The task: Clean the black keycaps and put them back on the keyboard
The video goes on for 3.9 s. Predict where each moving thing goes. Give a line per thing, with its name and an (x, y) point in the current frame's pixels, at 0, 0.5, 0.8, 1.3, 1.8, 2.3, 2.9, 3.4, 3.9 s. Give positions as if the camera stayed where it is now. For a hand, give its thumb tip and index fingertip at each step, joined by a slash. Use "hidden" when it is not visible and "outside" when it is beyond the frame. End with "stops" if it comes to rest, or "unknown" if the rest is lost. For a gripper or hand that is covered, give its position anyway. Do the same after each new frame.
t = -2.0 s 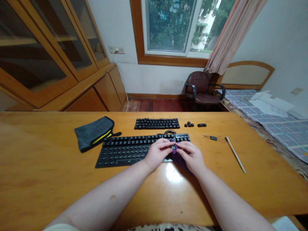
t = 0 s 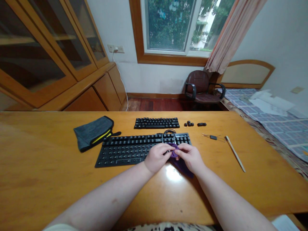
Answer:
purple cleaning cloth: (180, 162) (180, 163) (180, 163) (184, 166) (196, 167) (198, 172) (199, 170) (199, 168) (216, 142)
small black keycap: (173, 151) (174, 149) (175, 148) (174, 147) (185, 149) (180, 151) stops
left hand: (172, 152)/(176, 150) (171, 152)/(175, 150) (173, 151)/(173, 147) (172, 151)/(169, 147) (167, 149)/(176, 147) (165, 150)/(176, 147) (175, 158)/(181, 153) (173, 156)/(179, 154) (169, 152)/(178, 153)
right hand: (175, 150)/(175, 154) (174, 150)/(175, 153) (178, 146)/(178, 152) (178, 151)/(177, 145) (187, 150)/(185, 147) (183, 154)/(180, 151) (183, 154)/(181, 156) (191, 148)/(189, 147) (208, 124)/(207, 121)

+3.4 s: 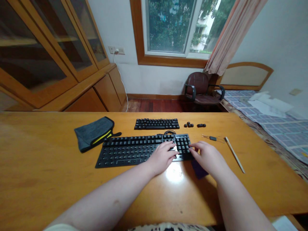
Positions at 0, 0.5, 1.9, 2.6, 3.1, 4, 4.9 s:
purple cleaning cloth: (199, 169) (215, 143) hidden (183, 159) (179, 162) (179, 165) (177, 163)
long black keycap: (204, 125) (204, 125) (175, 149) (173, 146) (171, 145) (173, 149) (172, 145)
left hand: (174, 157)/(179, 154) (169, 153)/(178, 154) (174, 152)/(178, 147) (172, 150)/(173, 144) (172, 149)/(171, 144) (174, 153)/(169, 150) (172, 150)/(171, 143)
right hand: (191, 149)/(189, 148) (208, 125)/(207, 122) (177, 152)/(176, 150) (181, 145)/(178, 144) (176, 149)/(173, 142) (176, 150)/(175, 150) (177, 149)/(175, 148)

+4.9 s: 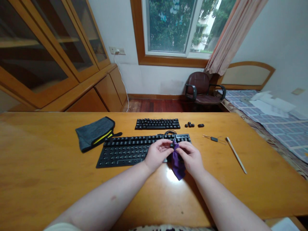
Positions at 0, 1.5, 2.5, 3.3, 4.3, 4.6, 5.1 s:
long black keycap: (172, 146) (172, 147) hidden hidden (171, 148) (175, 148) (190, 156)
left hand: (173, 150)/(172, 144) (174, 147)/(173, 145) (172, 149)/(175, 147) (171, 150)/(176, 149) (172, 150)/(170, 144) (175, 155)/(174, 141) (177, 163)/(171, 136)
right hand: (177, 149)/(176, 148) (176, 149)/(175, 146) (174, 151)/(174, 146) (174, 150)/(174, 150) (176, 151)/(176, 145) (178, 149)/(177, 146) (193, 157)/(190, 154)

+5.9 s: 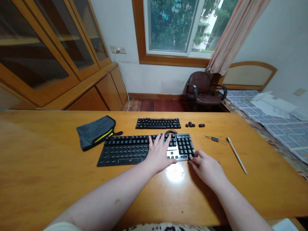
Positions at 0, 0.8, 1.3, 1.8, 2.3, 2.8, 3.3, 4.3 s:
purple cleaning cloth: hidden (214, 145) (208, 146) (201, 148) (191, 149) (173, 159) (173, 161) (175, 156)
long black keycap: (202, 126) (202, 125) (191, 140) (177, 149) (176, 144) (175, 148) (178, 148) (175, 149)
left hand: (177, 162)/(171, 135) (176, 162)/(171, 136) (173, 149)/(175, 141) (175, 152)/(177, 148) (173, 149)/(172, 145) (175, 152)/(173, 147) (178, 155)/(174, 149) (177, 154)/(176, 151)
right hand: (192, 159)/(191, 161) (203, 126)/(201, 123) (191, 141)/(190, 139) (179, 151)/(175, 147) (189, 143)/(187, 137) (179, 150)/(177, 142) (181, 149)/(178, 154) (177, 152)/(175, 143)

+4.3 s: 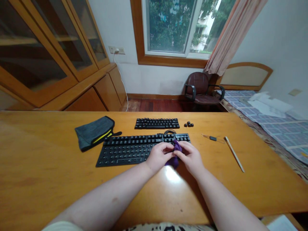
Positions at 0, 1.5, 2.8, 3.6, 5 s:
purple cleaning cloth: (174, 156) (175, 154) (176, 160) (181, 161) hidden
long black keycap: (174, 148) (172, 144) (176, 154) (175, 148) (184, 156)
left hand: (176, 154)/(175, 151) (171, 143)/(170, 141) (176, 152)/(174, 152) (176, 152)/(172, 146) (177, 164)/(183, 157)
right hand: (175, 152)/(174, 143) (179, 148)/(175, 146) (179, 149)/(179, 152) (178, 151)/(175, 147) (186, 158)/(184, 159)

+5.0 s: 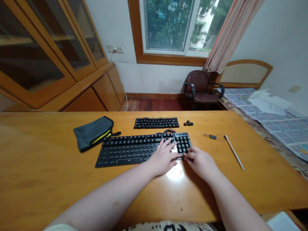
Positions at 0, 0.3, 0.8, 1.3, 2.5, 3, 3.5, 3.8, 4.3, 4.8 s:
purple cleaning cloth: hidden hidden (209, 150) (207, 141) (185, 164) (182, 157) (173, 159) (173, 161) (173, 161) (173, 157)
small black keycap: (192, 124) (192, 124) (192, 124) (192, 124) (172, 149) (173, 147) (172, 146) (172, 149) (174, 149) (173, 145)
left hand: (177, 163)/(182, 156) (178, 164)/(181, 158) (173, 152)/(177, 148) (172, 150)/(175, 146) (173, 151)/(177, 147) (174, 150)/(175, 146) (171, 147)/(174, 144) (173, 149)/(175, 148) (175, 152)/(176, 145) (172, 146)/(174, 144)
right hand: (186, 158)/(184, 158) (185, 159)/(184, 160) (197, 131)/(197, 128) (193, 125)/(193, 122) (176, 152)/(175, 149) (180, 144)/(181, 137) (175, 151)/(173, 143) (177, 150)/(175, 150) (178, 149)/(176, 150) (178, 146)/(177, 143)

